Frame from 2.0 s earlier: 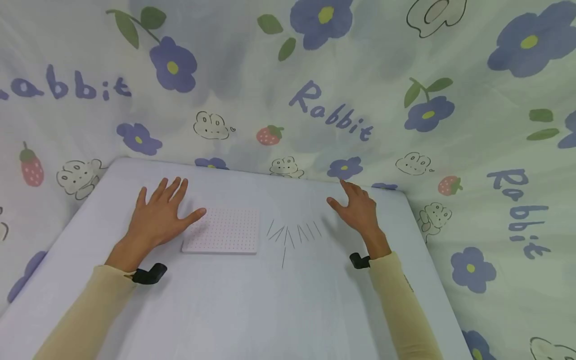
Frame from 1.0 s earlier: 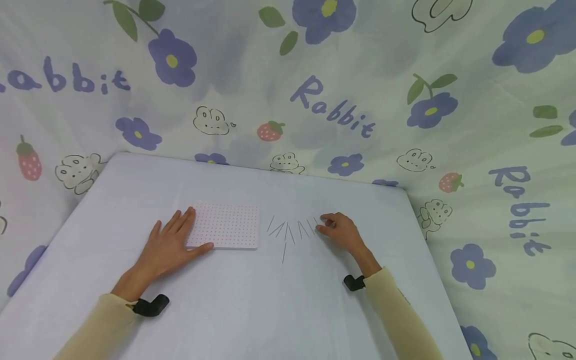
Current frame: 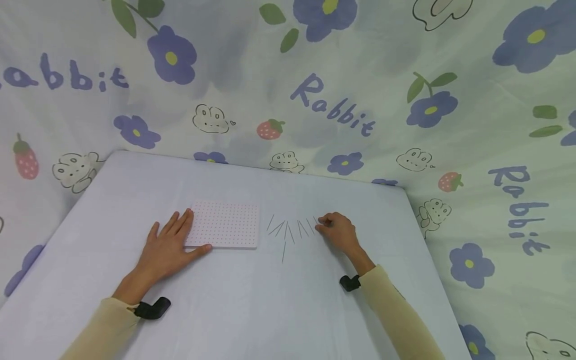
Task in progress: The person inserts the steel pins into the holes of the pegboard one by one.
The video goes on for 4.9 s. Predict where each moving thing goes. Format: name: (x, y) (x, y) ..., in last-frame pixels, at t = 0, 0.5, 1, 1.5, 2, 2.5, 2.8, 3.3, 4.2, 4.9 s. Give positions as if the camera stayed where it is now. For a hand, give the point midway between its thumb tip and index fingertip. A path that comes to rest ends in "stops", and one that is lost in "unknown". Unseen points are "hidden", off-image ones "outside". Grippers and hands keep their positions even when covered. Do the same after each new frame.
thin steel pin: (317, 223) (316, 222) (316, 222) (316, 223) (315, 222) (312, 222) (301, 214) (263, 208) (221, 213) (220, 215)
right hand: (308, 225) (309, 226) (309, 226) (310, 226) (309, 226) (305, 224) (293, 217) (255, 210) (212, 216) (209, 218)

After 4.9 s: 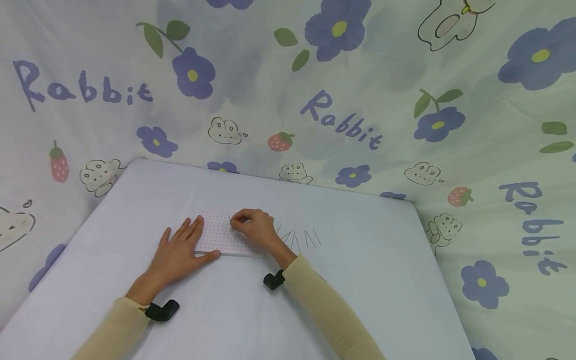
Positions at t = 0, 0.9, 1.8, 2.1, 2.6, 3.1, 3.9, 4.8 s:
right hand: (220, 223) (222, 228) (276, 216) (298, 220) (307, 228) (309, 235) stops

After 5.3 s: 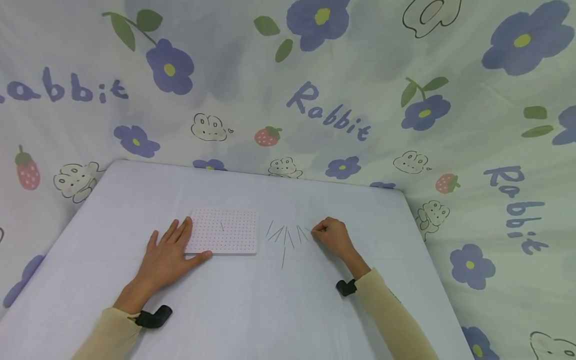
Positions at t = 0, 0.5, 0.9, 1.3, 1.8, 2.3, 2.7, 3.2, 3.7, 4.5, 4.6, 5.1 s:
thin steel pin: (310, 231) (308, 232) (305, 227) (287, 216) (246, 212) (233, 213) (227, 212) (221, 213) stops
right hand: (304, 233) (302, 234) (297, 228) (280, 218) (238, 216) (225, 218) (218, 217) (212, 218) (209, 217) (214, 221) (214, 221) (218, 219)

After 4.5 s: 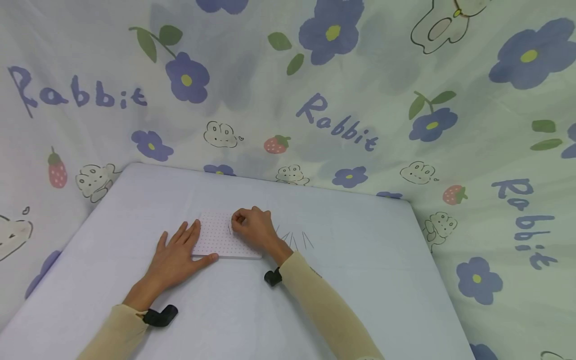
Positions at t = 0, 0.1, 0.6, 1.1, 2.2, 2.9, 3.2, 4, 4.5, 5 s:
right hand: (222, 224) (222, 224) (226, 222) (261, 219) (300, 239) stops

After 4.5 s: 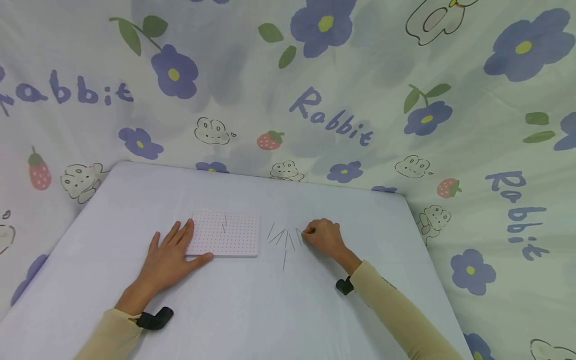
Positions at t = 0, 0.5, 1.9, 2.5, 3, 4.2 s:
thin steel pin: (301, 234) (301, 233) (295, 226) (269, 216) (246, 215) (233, 216)
right hand: (293, 236) (294, 236) (288, 230) (261, 219) (239, 218) (223, 219)

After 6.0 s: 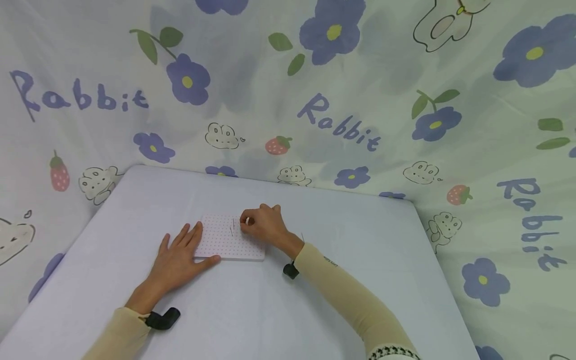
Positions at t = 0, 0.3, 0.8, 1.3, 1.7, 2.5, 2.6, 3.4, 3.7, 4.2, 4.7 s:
right hand: (232, 225) (232, 225) (240, 222) (274, 222) (294, 232) (294, 243) stops

